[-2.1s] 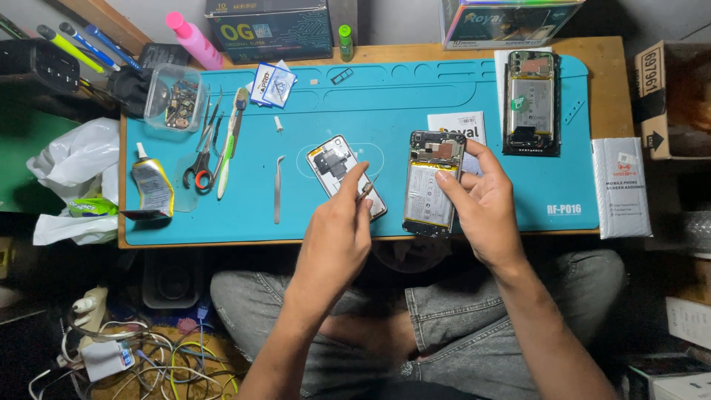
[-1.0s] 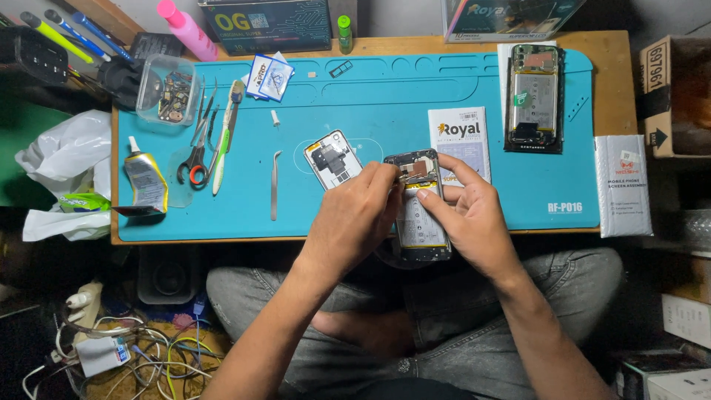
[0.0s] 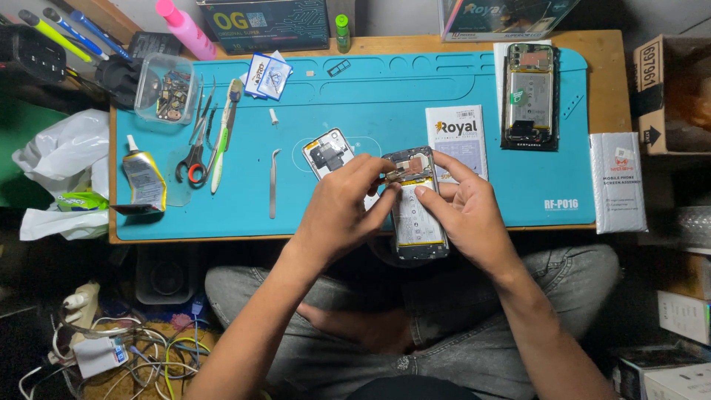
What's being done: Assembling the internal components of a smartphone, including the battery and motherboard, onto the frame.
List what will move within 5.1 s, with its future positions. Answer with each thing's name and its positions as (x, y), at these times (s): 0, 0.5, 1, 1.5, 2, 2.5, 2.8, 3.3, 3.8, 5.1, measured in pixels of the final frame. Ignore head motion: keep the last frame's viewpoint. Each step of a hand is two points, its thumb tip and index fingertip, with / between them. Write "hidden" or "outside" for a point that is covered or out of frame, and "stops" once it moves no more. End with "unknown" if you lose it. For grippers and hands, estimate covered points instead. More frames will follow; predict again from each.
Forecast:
gold precision screwdriver: hidden (369, 205) (370, 205) (372, 204) (373, 205) (377, 201) (362, 204) (339, 209) (367, 206) (369, 205)
left hand: (394, 187)/(395, 174) (383, 197)/(389, 189) (384, 197)/(390, 190) (384, 197)/(388, 190) (385, 195)/(389, 188) (388, 201)/(385, 190) (353, 214)/(368, 166) (354, 197)/(350, 192) (389, 194)/(389, 187) (389, 193)/(389, 190)
right hand: (421, 192)/(423, 155) (424, 188)/(428, 145) (426, 189)/(429, 147) (432, 180)/(433, 148) (432, 181)/(434, 148) (429, 178)/(429, 146) (437, 174)/(438, 145) (436, 178)/(436, 150) (423, 196)/(424, 158) (419, 204)/(419, 164)

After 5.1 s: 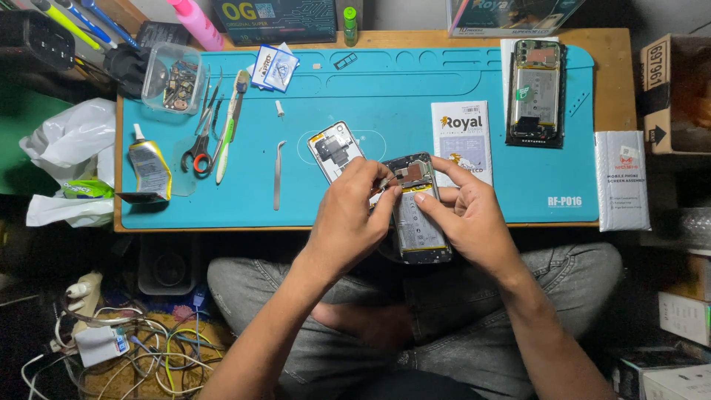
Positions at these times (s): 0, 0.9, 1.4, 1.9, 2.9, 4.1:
opened phone body with battery and motherboard: (418, 208) (419, 209) (420, 198) (425, 193) (428, 191) (421, 201)
gold precision screwdriver: (372, 200) (364, 208) (361, 218) (357, 233) (358, 223) (366, 217)
left hand: (392, 188)/(392, 185) (391, 192)/(393, 191) (398, 204)/(398, 199) (401, 209)/(397, 204) (401, 206)/(398, 199) (400, 190)/(401, 182)
right hand: (422, 200)/(423, 159) (426, 197)/(424, 159) (421, 187)/(419, 181) (427, 188)/(423, 181) (426, 187)/(423, 179) (437, 191)/(435, 139)

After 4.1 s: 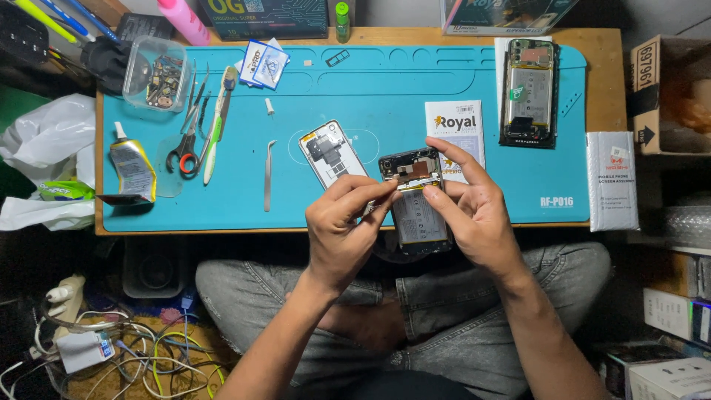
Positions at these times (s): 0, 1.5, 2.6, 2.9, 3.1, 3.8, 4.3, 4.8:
opened phone body with battery and motherboard: (417, 201) (420, 204) (434, 190) (433, 190) (431, 192) (432, 193) (428, 200) (428, 200)
gold precision screwdriver: (361, 218) (363, 207) (339, 211) (316, 221) (318, 229) (333, 229) (363, 215) (369, 218)
left hand: (396, 190)/(396, 182) (405, 189)/(396, 179) (350, 212)/(349, 185) (328, 214)/(329, 206) (332, 224)/(331, 218) (343, 226)/(343, 221) (378, 204)/(386, 198) (388, 202)/(398, 197)
right hand: (432, 191)/(430, 138) (432, 182)/(429, 141) (450, 166)/(455, 126) (449, 167)/(454, 126) (446, 168)/(450, 128) (446, 168)/(451, 128) (444, 176)/(448, 137) (443, 177)/(445, 137)

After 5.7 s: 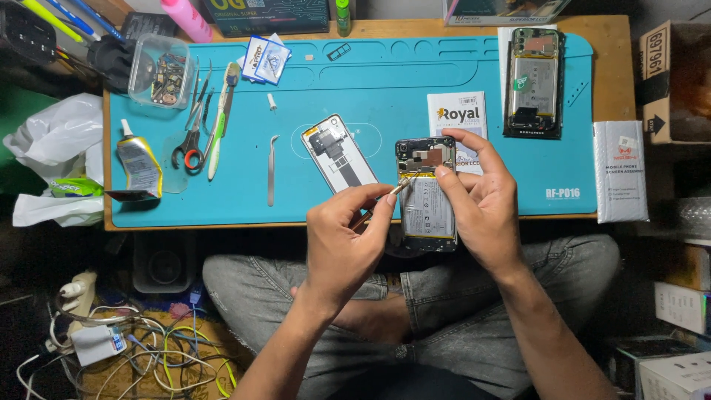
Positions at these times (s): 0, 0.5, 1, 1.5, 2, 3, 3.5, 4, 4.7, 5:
opened phone body with battery and motherboard: (428, 194) (424, 183) (425, 180) (426, 178) (427, 182) (434, 179) (420, 187) stops
gold precision screwdriver: (369, 213) (388, 202) (390, 199) (392, 197) (401, 190) (322, 216) (370, 216) stops
left hand: (388, 196)/(396, 189) (403, 192)/(395, 184) (411, 190)/(390, 174) (399, 197)/(399, 172) (399, 189)/(401, 192) (333, 212)/(336, 204) (382, 209)/(391, 200) (388, 210)/(397, 201) stops
right hand: (441, 172)/(443, 132) (440, 172)/(433, 134) (442, 172)/(437, 136) (441, 170)/(439, 135) (440, 172)/(437, 138) (444, 166)/(450, 132) (424, 179)/(414, 170) (422, 181)/(418, 175) stops

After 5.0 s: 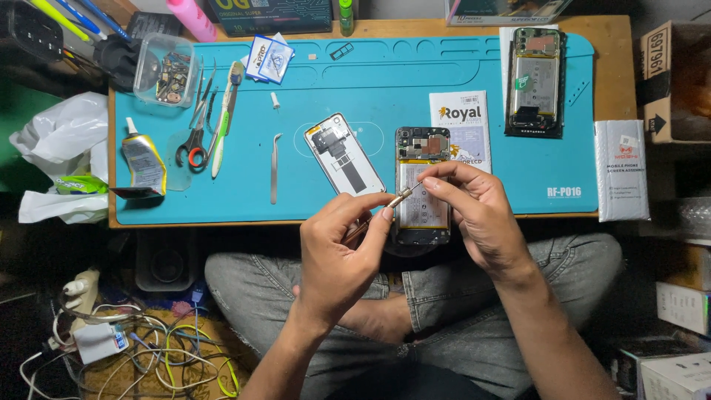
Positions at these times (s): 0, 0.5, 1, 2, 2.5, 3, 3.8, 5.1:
opened phone body with battery and motherboard: (423, 186) (433, 177) (429, 175) (425, 174) (422, 175) (418, 175) (465, 153) (460, 146)
gold precision screwdriver: (375, 214) (365, 206) (363, 200) (371, 193) (373, 188) (364, 189) (232, 183) (232, 183)
left hand: (390, 210)/(398, 200) (377, 197)/(383, 186) (377, 189)/(382, 180) (384, 184)/(381, 177) (384, 183)/(383, 174) (370, 184)/(371, 183) (324, 177)/(317, 169) (325, 192)/(321, 209)
right hand: (425, 182)/(421, 175) (433, 180)/(462, 108) (429, 182)/(450, 116) (431, 186)/(442, 126) (430, 184)/(437, 127) (421, 182)/(434, 120) (475, 153)/(485, 120) (360, 188)/(373, 150)

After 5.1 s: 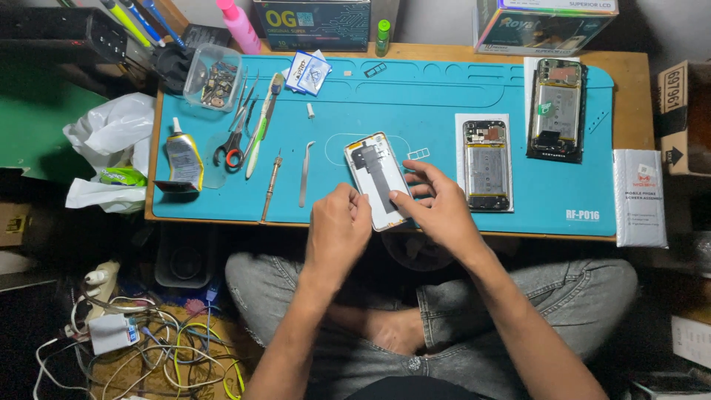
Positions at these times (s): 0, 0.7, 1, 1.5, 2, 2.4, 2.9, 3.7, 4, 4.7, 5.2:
white phone back cover: (379, 181) (403, 183) (403, 182) (404, 180) (359, 157) (394, 165) (415, 161) (428, 136) stops
left hand: (362, 199)/(356, 215) (380, 210)/(379, 200) (385, 209)/(389, 193) (390, 212)/(385, 197) (349, 186)/(345, 174) (368, 185)/(373, 182) (383, 210)/(371, 198) (382, 226)/(375, 228) (467, 288)/(465, 289) (469, 272)/(469, 277) (422, 284)/(413, 292)
right hand: (392, 198)/(406, 165) (400, 199)/(407, 171) (402, 198)/(408, 171) (406, 196)/(408, 168) (414, 189)/(416, 166) (401, 196)/(404, 172) (423, 194)/(419, 172) (409, 169)/(452, 127) (407, 171)/(447, 130) (410, 173)/(444, 136) (412, 177)/(428, 140)

